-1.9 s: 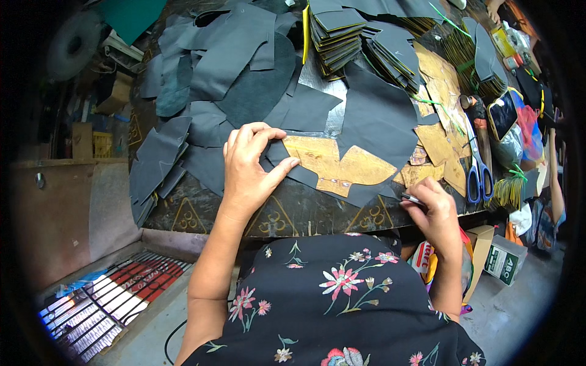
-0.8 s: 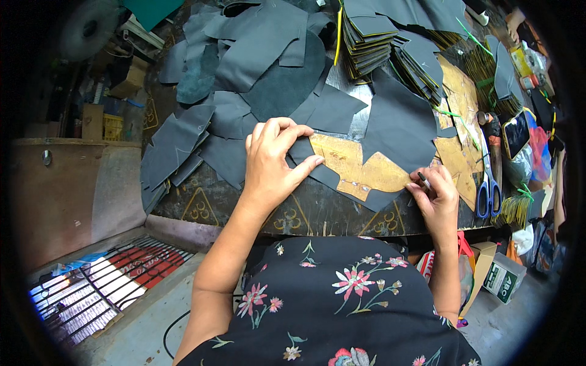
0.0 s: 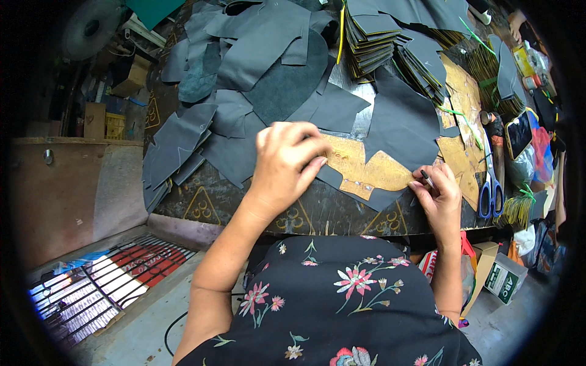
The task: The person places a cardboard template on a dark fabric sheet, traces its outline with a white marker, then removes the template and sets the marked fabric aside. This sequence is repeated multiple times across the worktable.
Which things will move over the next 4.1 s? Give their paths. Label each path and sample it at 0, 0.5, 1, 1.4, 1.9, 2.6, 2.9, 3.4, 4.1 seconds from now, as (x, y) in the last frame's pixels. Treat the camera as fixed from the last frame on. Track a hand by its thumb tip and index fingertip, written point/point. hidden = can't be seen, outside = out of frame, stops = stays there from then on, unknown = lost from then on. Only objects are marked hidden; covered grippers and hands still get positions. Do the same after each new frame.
tan cardboard template: (363, 168) (353, 155) stops
marking pen with black cap: (428, 180) (461, 166) (398, 134) (349, 134) (358, 122) (404, 170) (399, 142) (412, 149) (448, 178)
left hand: (322, 164)/(326, 148) (359, 196)/(375, 181) (368, 200)/(378, 182) (372, 202)/(382, 184) (371, 202)/(380, 184) (365, 202)/(381, 182) (365, 202)/(380, 181) (364, 201)/(379, 181) (362, 193)/(383, 176)
right hand: (415, 184)/(420, 170) (446, 168)/(441, 163) (385, 135)/(381, 126) (332, 144)/(339, 136) (342, 130)/(347, 121) (388, 170)/(394, 167) (384, 150)/(390, 143) (395, 153)/(399, 147) (434, 177)/(439, 174)

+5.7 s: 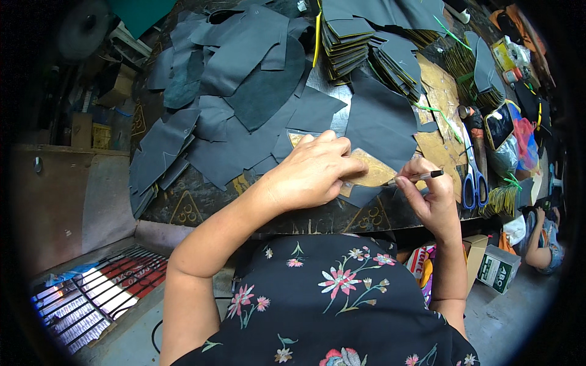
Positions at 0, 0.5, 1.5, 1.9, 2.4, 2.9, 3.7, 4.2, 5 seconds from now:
marking pen with black cap: (415, 178) (381, 193) (363, 185) (360, 173) (335, 147) (362, 174) (368, 186) (379, 189) (410, 176)
left hand: (337, 181)/(360, 171) (337, 179)/(354, 163) (364, 134)/(352, 157) (366, 131)/(350, 160) (366, 114)/(358, 145) (365, 121)/(356, 149) (341, 148)/(347, 149) (336, 153)/(346, 150) (339, 178)/(345, 152)
right hand: (399, 180)/(405, 176) (364, 194)/(374, 190) (341, 191)/(347, 186) (338, 179)/(344, 172) (311, 150)/(314, 142) (342, 179)/(346, 172) (346, 191)/(352, 184) (363, 192)/(365, 186) (396, 177)/(398, 173)

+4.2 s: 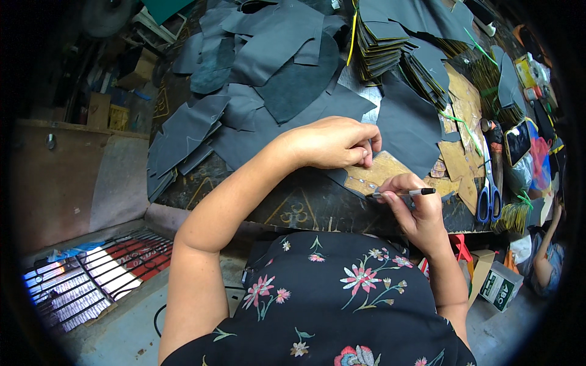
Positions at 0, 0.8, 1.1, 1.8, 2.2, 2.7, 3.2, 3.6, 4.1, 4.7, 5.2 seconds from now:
tan cardboard template: (368, 173) (368, 173) (364, 167) (307, 97) (309, 101) (309, 101) (310, 100) (311, 100) (294, 106) (275, 115) (305, 121)
marking pen with black cap: (401, 193) (431, 183) (456, 174) (457, 157) (442, 162) (436, 165) (439, 165) (442, 164) (462, 112) (432, 120) (442, 120)
dark gray notched fabric sheet: (407, 137) (407, 137) (407, 137) (407, 137) (407, 137) (407, 137) (407, 137) (407, 137) (407, 137) (385, 155) (365, 164)
left hand: (362, 153)/(371, 151) (362, 179)/(371, 153) (345, 175)/(345, 138) (290, 121)/(291, 109) (309, 138)/(297, 112) (308, 138)/(296, 112) unknown
right hand: (385, 194)/(388, 189) (418, 183)/(420, 179) (453, 164)/(451, 163) (439, 151)/(442, 149) (412, 163)/(420, 163) (406, 167)/(412, 165) (408, 167)/(414, 167) (411, 162)/(417, 164) (456, 130)/(450, 118) (422, 132)/(427, 132) (437, 132)/(433, 116)

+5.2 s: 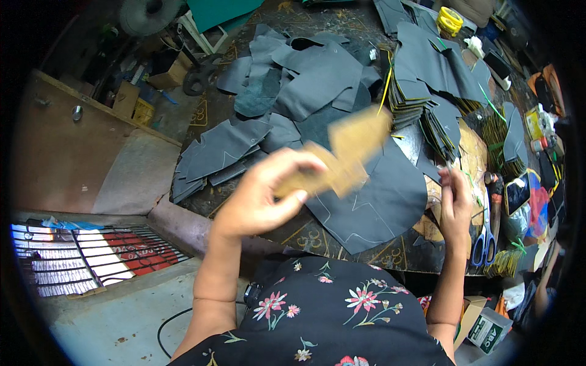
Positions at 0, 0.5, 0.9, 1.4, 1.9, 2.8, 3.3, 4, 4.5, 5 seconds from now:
tan cardboard template: (337, 160) (439, 203) (460, 202) (459, 195) stops
marking pen with black cap: (450, 172) (470, 197) (481, 211) (472, 195) (456, 195) hidden hidden hidden hidden hidden
large dark fabric piece with curved cutout: (440, 66) (440, 66) (440, 66) (440, 66) (440, 66) (425, 132) (409, 168) (405, 184) (406, 187) (403, 182)
dark gray oblong fabric scrap: (319, 81) (319, 81) (322, 80) (322, 68) (334, 57) (322, 60) stops
left hand: (303, 197)/(317, 171) (359, 204)/(368, 186) (296, 104)/(283, 87) (297, 63)/(300, 42) (317, 52)/(313, 30) (413, 128)/(404, 103) (379, 178)/(375, 147) (388, 210)/(386, 210) (384, 210)/(384, 211) (369, 149)/(373, 153)
right hand: (443, 182)/(442, 168) (461, 218)/(463, 213) (474, 218)/(479, 216) (456, 203)/(459, 197) (439, 200)/(441, 192) (466, 155)/(444, 145) (446, 170)/(431, 171) (420, 184)/(419, 169) (426, 183)/(424, 166) (389, 218)/(388, 209)

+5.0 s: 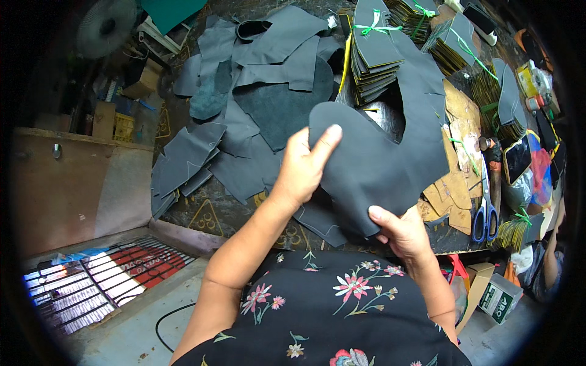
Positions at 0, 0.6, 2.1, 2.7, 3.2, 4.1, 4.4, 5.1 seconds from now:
marking pen with black cap: hidden hidden (418, 42) (410, 168) (404, 173) (355, 241) (358, 244) (437, 171)
large dark fabric piece with curved cutout: (385, 160) (355, 153) (375, 156) (356, 168) (354, 168) (359, 166) (359, 165) (370, 182)
left hand: (337, 130)/(345, 134) (300, 129)/(288, 106) (358, 263)/(381, 217) (322, 177)/(318, 164) (302, 161)/(310, 149) (346, 159)/(334, 157) (346, 152)/(333, 150) (346, 205)/(343, 195)
right hand: (371, 205)/(371, 192) (403, 224)/(404, 226) (441, 72)/(436, 39) (399, 187)/(409, 168) (389, 191)/(407, 170) (372, 233)/(354, 212) (372, 235)/(354, 214) (405, 176)/(395, 170)

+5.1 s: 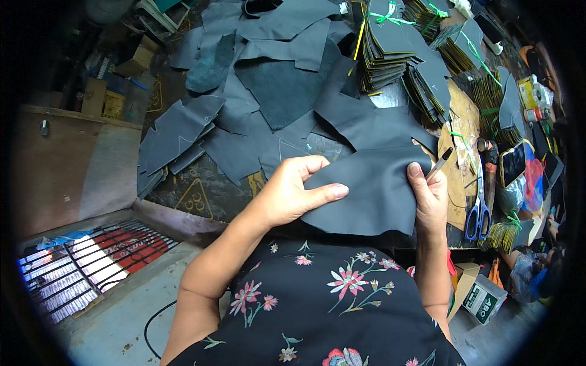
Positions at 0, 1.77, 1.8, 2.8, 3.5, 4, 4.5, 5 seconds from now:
marking pen with black cap: (439, 165) (460, 15) (461, 19) (487, 94) (485, 111) (477, 116) (471, 122) (444, 133)
large dark fabric piece with curved cutout: (371, 169) (421, 19) (416, 13) (405, 6) stops
dark gray oblong fabric scrap: (288, 20) (288, 20) (288, 20) outside outside (253, 9) (248, 8) hidden
dark green suede piece: (282, 90) (282, 90) (282, 90) (282, 90) (282, 90) (282, 90) (285, 86) (250, 52)
dark gray fabric scrap with square tab: (291, 50) (291, 50) (291, 50) (291, 50) (291, 50) (291, 50) (284, 31) outside
left hand: (347, 191)/(343, 181) (175, 38)/(176, 33) (178, 35)/(180, 31) (283, 2)/outside outside (239, 18)/outside (249, 63)/(256, 44) outside/(254, 3)
right hand: (408, 166)/(396, 160) (444, 14)/(447, 14) (445, 19)/(448, 19) (462, 92)/(460, 69) (461, 113)/(458, 89) (454, 119)/(452, 97) (443, 132)/(442, 111) (411, 143)/(409, 122)

